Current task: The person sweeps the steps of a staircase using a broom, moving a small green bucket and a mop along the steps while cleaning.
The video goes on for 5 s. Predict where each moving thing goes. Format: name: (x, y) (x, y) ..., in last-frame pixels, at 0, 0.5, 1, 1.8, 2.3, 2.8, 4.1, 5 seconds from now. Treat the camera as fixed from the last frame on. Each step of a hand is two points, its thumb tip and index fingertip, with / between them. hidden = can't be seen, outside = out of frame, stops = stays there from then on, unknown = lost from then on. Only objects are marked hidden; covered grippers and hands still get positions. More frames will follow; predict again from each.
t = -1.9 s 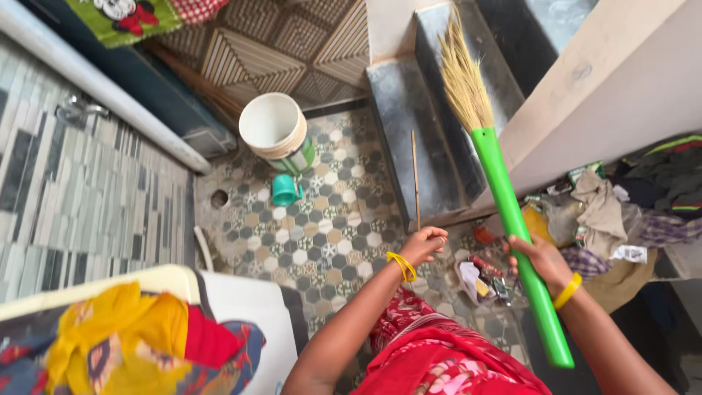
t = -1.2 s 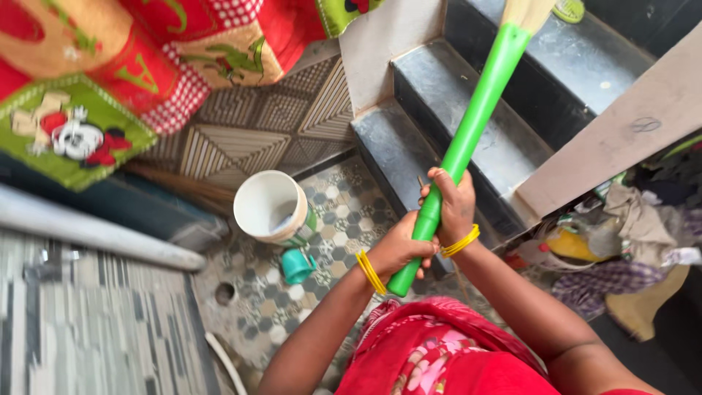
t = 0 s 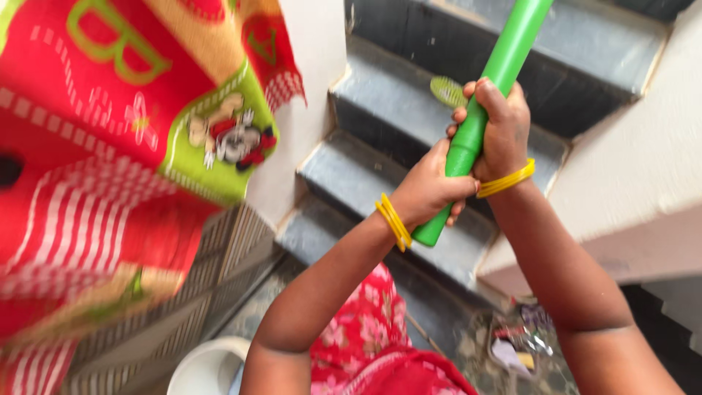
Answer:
grass broom with green handle: (523, 27) outside outside outside outside outside outside outside
left hand: (477, 185)/(470, 160) (432, 79)/(435, 54) (429, 57)/(444, 34) outside outside outside outside outside
right hand: (484, 83)/(488, 82) outside outside outside outside outside outside outside

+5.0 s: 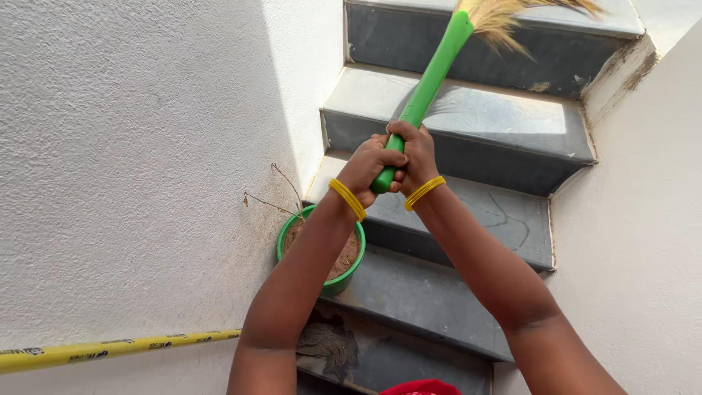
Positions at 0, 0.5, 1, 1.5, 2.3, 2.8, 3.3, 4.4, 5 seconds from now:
grass broom with green handle: (448, 53) (474, 35) (456, 23) (406, 1) (530, 5) (494, 104) (372, 64) (469, 69) outside
left hand: (404, 157)/(403, 150) (428, 110)/(424, 111) (455, 82)/(455, 89) (418, 53)/(417, 58) (460, 53)/(460, 43) (324, 171)/(337, 121) (296, 242)/(283, 204) (428, 137)/(428, 126) (414, 68)/(413, 56)
right hand: (394, 122)/(395, 126) (423, 92)/(421, 101) (447, 76)/(448, 82) (454, 58)/(433, 66) (509, 101)/(495, 96) (436, 121)/(410, 121) (312, 143)/(310, 140) (420, 107)/(416, 112) (406, 57)/(401, 61)

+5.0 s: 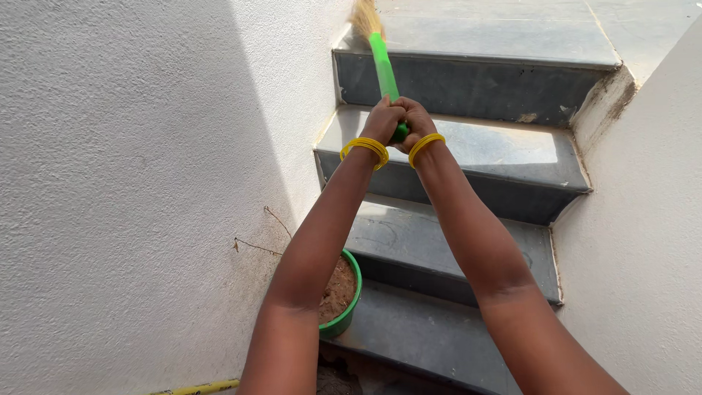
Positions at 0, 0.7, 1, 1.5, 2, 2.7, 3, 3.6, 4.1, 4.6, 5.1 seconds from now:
grass broom with green handle: (381, 55) (425, 24) (403, 31) (495, 70) (546, 95) (486, 156) (413, 102) (380, 88) (378, 60) (394, 33) (459, 38)
left hand: (399, 114)/(399, 103) (393, 95)/(377, 90) (414, 98)/(385, 93) (412, 103)/(405, 102) (400, 114)/(408, 127) (352, 166)/(363, 179) (358, 184)/(376, 204) (351, 183)/(365, 192) (351, 167)/(364, 167) (336, 181)/(353, 184) (331, 202)/(345, 206)
right hand: (391, 105)/(388, 108) (392, 85)/(397, 82) (429, 57)/(421, 60) (418, 108)/(436, 107) (455, 127)/(460, 132) (340, 299)/(351, 284) (413, 216)/(408, 210) (418, 138)/(407, 142) (396, 100)/(389, 107) (368, 83)/(372, 87) (455, 54)/(454, 59)

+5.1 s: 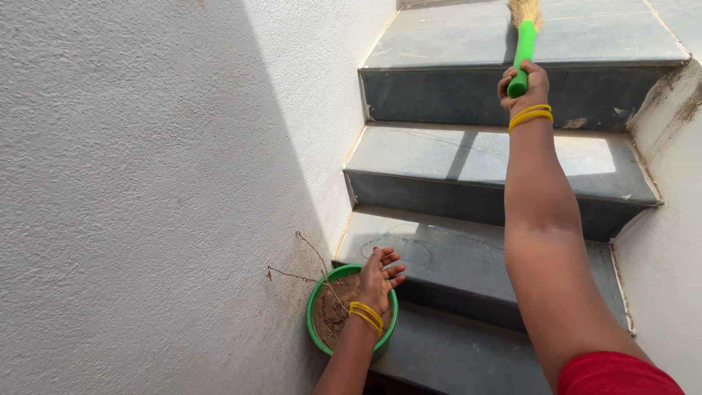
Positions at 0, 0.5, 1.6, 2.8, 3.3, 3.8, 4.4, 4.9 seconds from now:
grass broom with green handle: (526, 38) (592, 183) (562, 230) (372, 247) (381, 245) (382, 249) (367, 253) (356, 251)
left hand: (377, 250)/(392, 251) (369, 260)/(379, 257) (394, 312)/(411, 310) (390, 289)/(380, 281) (391, 300)/(381, 287) (390, 305)/(379, 294) (388, 294)/(377, 289) (378, 288)/(365, 281)
right hand: (521, 59)/(519, 64) (491, 308)/(485, 281) outside/(444, 370) (373, 346)/(369, 357) (366, 359)/(361, 369) (365, 361)/(359, 373) (360, 329)/(356, 351) (356, 330)/(353, 340)

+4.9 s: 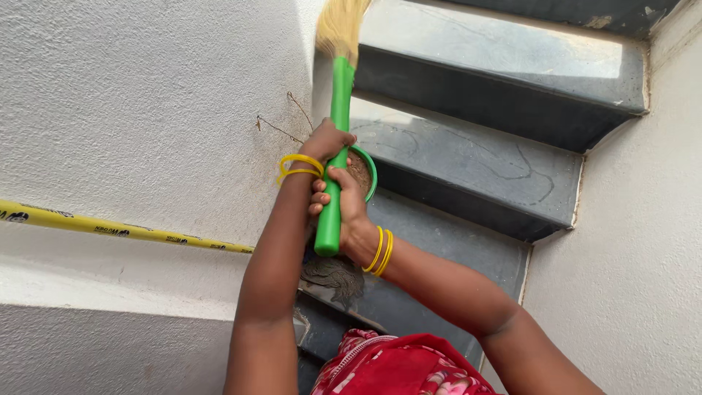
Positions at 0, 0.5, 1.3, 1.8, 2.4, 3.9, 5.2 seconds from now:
grass broom with green handle: (341, 90) (350, 92) (396, 100) (396, 89) (374, 86) (401, 101) (345, 82)
left hand: (358, 137)/(347, 130) (364, 141)/(344, 128) (369, 178)/(365, 159) (369, 173)/(372, 153) (361, 159)/(358, 143) (370, 183)/(367, 156) (361, 138)/(341, 118)
right hand: (329, 166)/(325, 175) (339, 168)/(339, 179) (308, 222)/(307, 229) (310, 213)/(312, 217) (306, 197)/(306, 204) (315, 215)/(312, 221) (321, 173)/(325, 189)

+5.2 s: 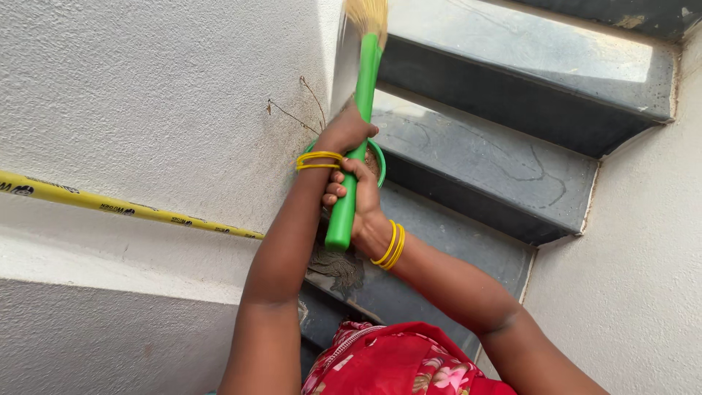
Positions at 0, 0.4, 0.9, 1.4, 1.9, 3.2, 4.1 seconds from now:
grass broom with green handle: (367, 68) (400, 60) (416, 79) (422, 98) (426, 96) (403, 94) (454, 118)
left hand: (379, 128)/(360, 105) (387, 149)/(371, 119) (383, 164)/(385, 131) (378, 177)/(384, 150) (386, 172)/(390, 143) (394, 139)/(385, 127) (394, 196)/(403, 157)
right hand: (337, 164)/(340, 182) (337, 186)/(335, 198) (322, 201)/(319, 218) (318, 211)/(314, 222) (329, 209)/(327, 214) (365, 168)/(361, 184) (354, 228)/(331, 229)

